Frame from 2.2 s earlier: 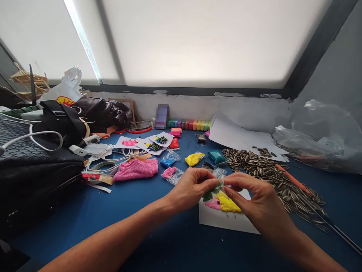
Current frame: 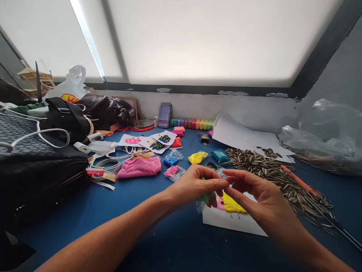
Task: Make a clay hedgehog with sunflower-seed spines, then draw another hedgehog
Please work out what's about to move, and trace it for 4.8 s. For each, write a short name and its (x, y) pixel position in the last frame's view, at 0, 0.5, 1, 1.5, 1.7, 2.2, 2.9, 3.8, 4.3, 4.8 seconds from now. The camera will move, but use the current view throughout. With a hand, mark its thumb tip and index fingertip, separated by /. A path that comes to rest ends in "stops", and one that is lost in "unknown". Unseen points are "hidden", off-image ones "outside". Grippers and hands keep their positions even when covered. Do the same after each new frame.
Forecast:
small plastic bag of green clay: (203, 199) (201, 192) (201, 192) (202, 198) (196, 199) hidden hidden hidden (200, 176) (218, 174)
tiny green clay ball: (228, 187) (228, 182) (228, 176) hidden hidden hidden hidden hidden (210, 200) hidden
left hand: (232, 182)/(226, 191) (230, 174)/(218, 184) (229, 171)/(219, 181) (232, 174)/(229, 195) (226, 179)/(225, 198) (203, 191)/(208, 192) (201, 192)/(208, 193) (201, 192)/(208, 191) (214, 156)/(219, 157) (234, 183)/(229, 175)
right hand: (226, 187)/(220, 173) (238, 181)/(232, 186) (229, 177)/(224, 184) (224, 183)/(223, 184) (226, 183)/(225, 192) (215, 195)/(213, 204) (217, 200)/(207, 203) (227, 204)/(210, 204) (227, 187)/(220, 188) (236, 178)/(234, 194)

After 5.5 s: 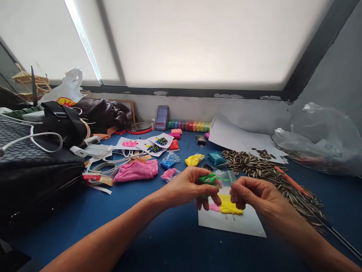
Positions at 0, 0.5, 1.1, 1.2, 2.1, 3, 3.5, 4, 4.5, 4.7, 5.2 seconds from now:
small plastic bag of green clay: (215, 180) (217, 184) (217, 183) (217, 183) (219, 195) (224, 198) (224, 205) (224, 205) (225, 202) (226, 199) (231, 193)
left hand: (229, 189)/(223, 191) (232, 193)/(223, 197) (231, 196)/(225, 189) (232, 192)/(227, 192) (230, 184)/(220, 196) (234, 209)/(224, 203) (232, 194)/(224, 209) (231, 193)/(225, 212) (229, 193)/(222, 202) (226, 191)/(223, 202) (239, 204)/(226, 193)
right hand: (231, 184)/(234, 203) (232, 185)/(238, 201) (234, 188)/(230, 192) (233, 191)/(232, 197) (229, 191)/(232, 195) (227, 195)/(226, 193) (225, 204)/(218, 199) (229, 201)/(218, 199) (228, 202)/(223, 198) (229, 196)/(228, 197) (234, 194)/(232, 191)

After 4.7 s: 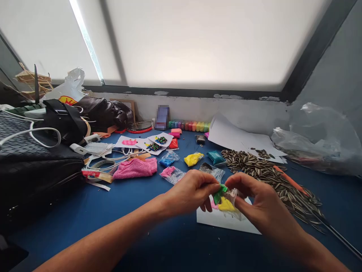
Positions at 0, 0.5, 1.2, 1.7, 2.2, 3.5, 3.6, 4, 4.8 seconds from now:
small plastic bag of green clay: (224, 196) (229, 189) (216, 186) (218, 184) (220, 188) (220, 192) (220, 193) (219, 194) (200, 169)
small green clay piece: hidden hidden hidden hidden hidden hidden hidden (228, 190) (236, 180)
left hand: (224, 187)/(221, 198) (237, 200)/(225, 189) (215, 190)/(215, 193) (217, 185)/(213, 190) (228, 191)/(217, 179) (233, 190)/(227, 189) (233, 192)/(228, 195) (227, 191)/(225, 192) (199, 168)/(199, 164)
right hand: (227, 193)/(226, 193) (232, 191)/(230, 188) (222, 188)/(221, 189) (225, 186)/(224, 192) (225, 184)/(223, 186) (224, 190)/(222, 188) (224, 191)/(222, 192) (226, 193)/(225, 196) (239, 178)/(234, 175)

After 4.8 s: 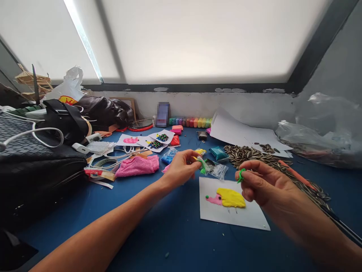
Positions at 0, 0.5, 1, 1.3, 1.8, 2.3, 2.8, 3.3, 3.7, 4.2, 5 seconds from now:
small plastic bag of green clay: (203, 165) (195, 165) (193, 163) stops
small green clay piece: (241, 176) (237, 178) (229, 183) (230, 182) (230, 182) (228, 185) (228, 191) (231, 184) (233, 179) (235, 179) (239, 177)
left hand: (202, 164)/(202, 161) (184, 162)/(197, 155) (238, 188)/(234, 193) (234, 182)/(233, 193) (235, 182)/(236, 196) (236, 183)/(238, 198) (234, 191)/(232, 200) (230, 186)/(232, 187) (229, 184)/(234, 188) (236, 188)/(244, 200) (231, 188)/(247, 188)
right hand: (244, 173)/(239, 171) (237, 176)/(237, 177) (231, 183)/(227, 183) (236, 179)/(226, 175) (232, 184)/(230, 179) (230, 190)/(222, 186) (230, 191)/(227, 195) (236, 179)/(233, 183) (235, 177)/(230, 173) (229, 180)/(223, 175) (234, 178)/(232, 179)

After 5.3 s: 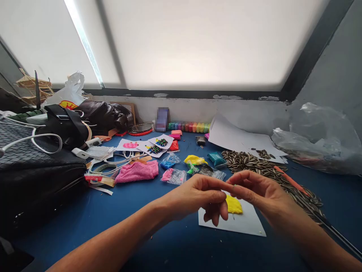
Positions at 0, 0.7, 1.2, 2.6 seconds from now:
small green clay piece: (233, 187) (231, 190) (237, 207) (231, 213)
left hand: (232, 196)/(243, 198) (226, 184)/(223, 190) (220, 200)/(224, 206) (216, 219)/(223, 223)
right hand: (231, 187)/(227, 187) (229, 190)/(236, 197) (236, 210)/(234, 211) (235, 213)/(236, 221)

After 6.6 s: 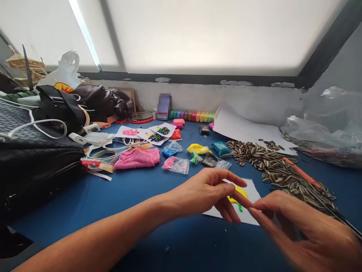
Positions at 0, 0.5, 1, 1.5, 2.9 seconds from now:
second small green clay piece: hidden (243, 201) (237, 211) (235, 206) (232, 207)
left hand: (241, 190)/(251, 191) (236, 185)/(245, 180) (219, 218)/(232, 190) (219, 215)/(230, 196) (218, 215)/(236, 193)

